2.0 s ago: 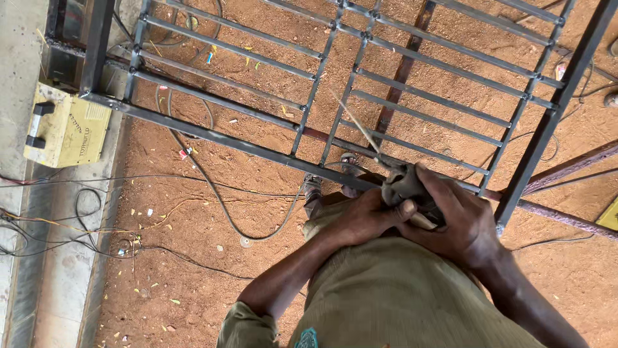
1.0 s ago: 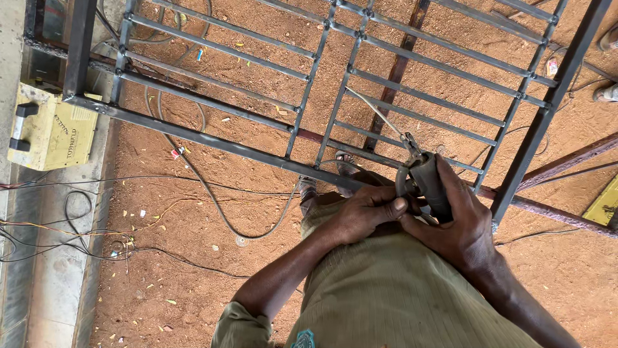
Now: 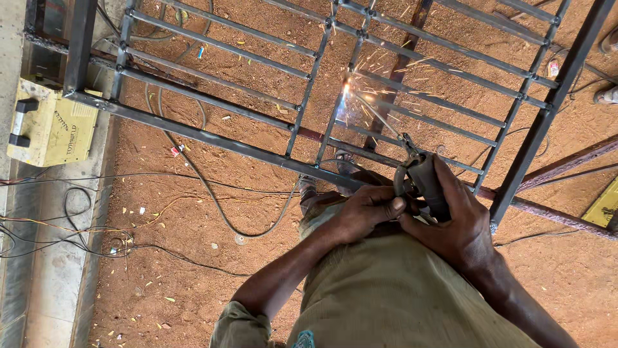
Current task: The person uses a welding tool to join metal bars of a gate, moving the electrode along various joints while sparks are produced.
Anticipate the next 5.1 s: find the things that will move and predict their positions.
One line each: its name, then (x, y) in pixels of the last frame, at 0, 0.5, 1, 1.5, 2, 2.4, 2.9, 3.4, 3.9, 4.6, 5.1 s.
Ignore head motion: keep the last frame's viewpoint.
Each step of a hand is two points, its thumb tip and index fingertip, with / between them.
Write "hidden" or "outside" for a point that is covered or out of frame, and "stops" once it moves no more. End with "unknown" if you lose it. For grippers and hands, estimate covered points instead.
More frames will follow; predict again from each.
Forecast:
black welding electrode holder with rod: (424, 182) (423, 181) (422, 181) (426, 193) (425, 204) (424, 203) (423, 203) (422, 202) (422, 201) (425, 220) (346, 294)
left hand: (403, 204)/(413, 206) (404, 204)/(414, 207) (404, 202)/(414, 204) (408, 219)/(412, 217) (410, 233)/(405, 229) (410, 234)/(407, 231) (410, 234)/(411, 230) (410, 231)/(406, 230) (407, 233)/(411, 229) (394, 252)/(407, 245) (305, 311)/(320, 310)
right hand: (404, 213)/(440, 158) (401, 212)/(437, 157) (402, 211)/(438, 156) (408, 226)/(440, 166) (406, 239)/(438, 181) (405, 240)/(436, 181) (404, 238)/(435, 178) (404, 236)/(435, 178) (405, 236)/(435, 180) (390, 254)/(431, 203) (303, 301)/(364, 286)

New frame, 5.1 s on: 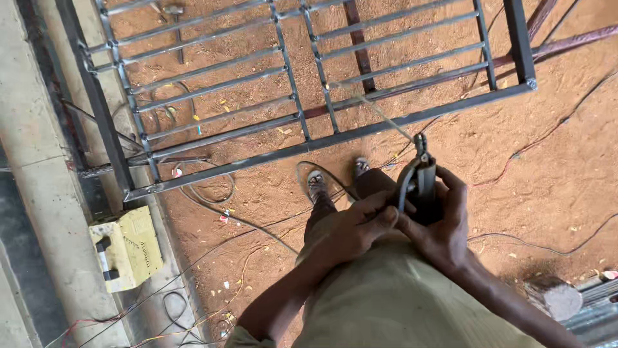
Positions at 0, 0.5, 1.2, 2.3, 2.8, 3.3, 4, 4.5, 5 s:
black welding electrode holder with rod: (422, 182) (415, 189) (350, 206) (339, 204) stops
left hand: (395, 212)/(410, 210) (387, 198)/(400, 210) (321, 207)/(333, 219) (315, 203)/(324, 216) stops
right hand: (391, 216)/(434, 169) (389, 219)/(436, 171) (320, 228)/(372, 195) (312, 223)/(359, 192) stops

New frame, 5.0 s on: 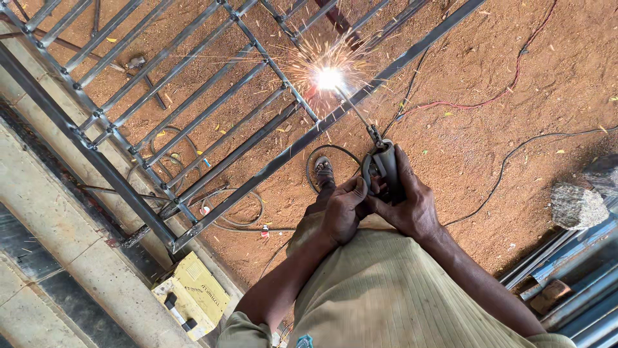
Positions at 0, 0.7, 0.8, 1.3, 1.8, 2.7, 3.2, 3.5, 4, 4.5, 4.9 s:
black welding electrode holder with rod: (383, 168) (524, 131) (564, 109) outside (494, 23) outside outside outside outside outside (442, 0)
left hand: (360, 180)/(374, 185) (441, 167)/(454, 168) (457, 158)/(466, 159) (562, 78)/(564, 81) (457, 42)/(473, 59) (413, 13)/(430, 32) (414, 6)/(431, 28) (415, 7)/(431, 27) (417, 11)/(434, 29) (418, 14)/(434, 33) (416, 19)/(433, 39)
right hand: (366, 199)/(400, 146) (500, 149)/(519, 124) (539, 133)/(560, 108) outside (499, 42)/outside (445, 7)/outside (443, 8)/outside (442, 7)/outside (445, 5)/outside (449, 6)/outside (447, 13)/outside

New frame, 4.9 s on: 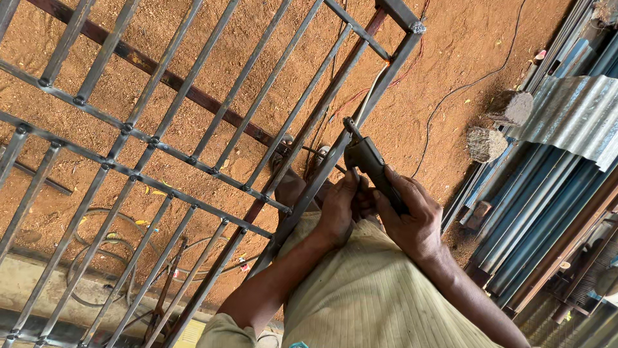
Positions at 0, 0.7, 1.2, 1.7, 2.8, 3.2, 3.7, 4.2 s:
black welding electrode holder with rod: (367, 163) (368, 162) (372, 161) (374, 160) (382, 161) stops
left hand: (346, 172)/(366, 186) (348, 169)/(367, 183) (350, 170)/(370, 184) (353, 169)/(371, 181) (363, 171)/(378, 185) stops
right hand: (379, 194)/(390, 169) (378, 192)/(389, 167) (382, 192)/(394, 167) (383, 189)/(397, 165) (392, 191)/(406, 169) stops

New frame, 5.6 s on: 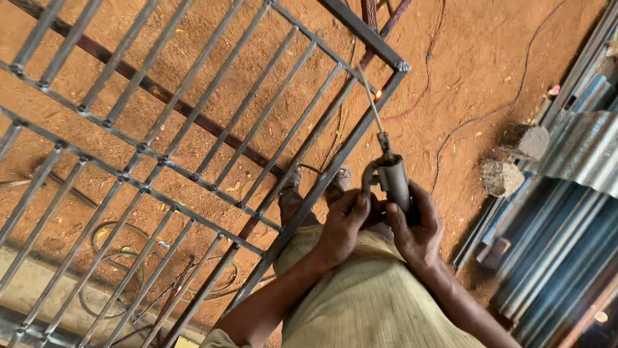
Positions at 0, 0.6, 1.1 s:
black welding electrode holder with rod: (391, 181) (514, 115) (538, 67)
left hand: (364, 197)/(375, 208) (509, 146)/(510, 146) (517, 112)/(518, 109)
right hand: (391, 205)/(406, 181) (511, 144)/(495, 115) (551, 101)/(547, 52)

